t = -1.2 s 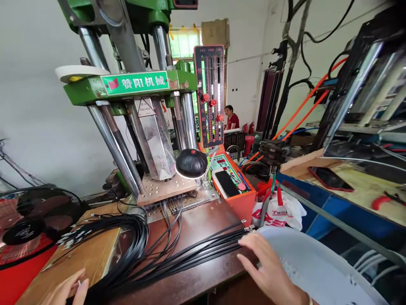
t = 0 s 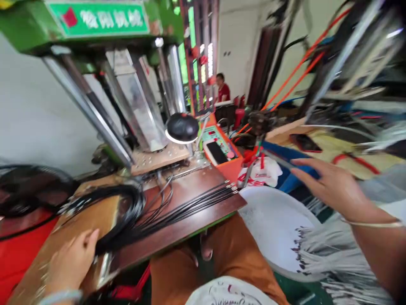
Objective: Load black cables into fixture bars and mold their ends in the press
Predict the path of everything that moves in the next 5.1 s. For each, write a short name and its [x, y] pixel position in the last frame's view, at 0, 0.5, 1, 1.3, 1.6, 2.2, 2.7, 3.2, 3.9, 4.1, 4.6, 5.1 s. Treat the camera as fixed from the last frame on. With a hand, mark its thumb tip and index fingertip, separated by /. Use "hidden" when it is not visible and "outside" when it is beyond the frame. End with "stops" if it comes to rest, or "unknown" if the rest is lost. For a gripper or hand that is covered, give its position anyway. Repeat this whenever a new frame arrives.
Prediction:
metal fixture bar: [190, 171] [183, 177] [196, 188] [196, 189] [205, 185] [195, 189] [186, 198] [193, 190] [197, 190] [199, 187] [193, 191] [193, 192]
small bunch of black cables: [193, 206] [193, 206] [193, 206] [202, 193] [200, 189] [178, 188] [166, 189] [180, 194] [187, 200] stops
right hand: [293, 176]/[288, 166] [198, 176]/[197, 175] [211, 182]/[207, 183] [212, 182]/[210, 182] [216, 182]/[211, 181] [198, 189]/[193, 183] [186, 188]/[185, 187] [195, 186]/[194, 186] [202, 188]/[200, 188] [204, 182]/[202, 182] [201, 183]/[200, 185] [200, 190]/[198, 188]

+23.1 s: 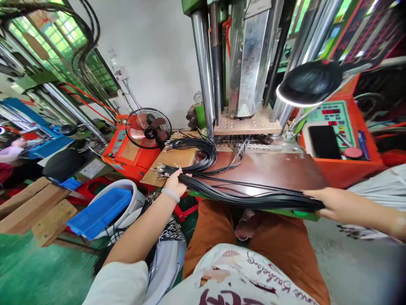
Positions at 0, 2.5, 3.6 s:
long straight tied bundle of black cables: [244, 197] [231, 176] [221, 175]
left hand: [179, 169]/[178, 171] [156, 160]/[155, 157] [261, 188]/[257, 164]
right hand: [310, 202]/[302, 201] [312, 168]/[312, 169] [287, 170]/[287, 174]

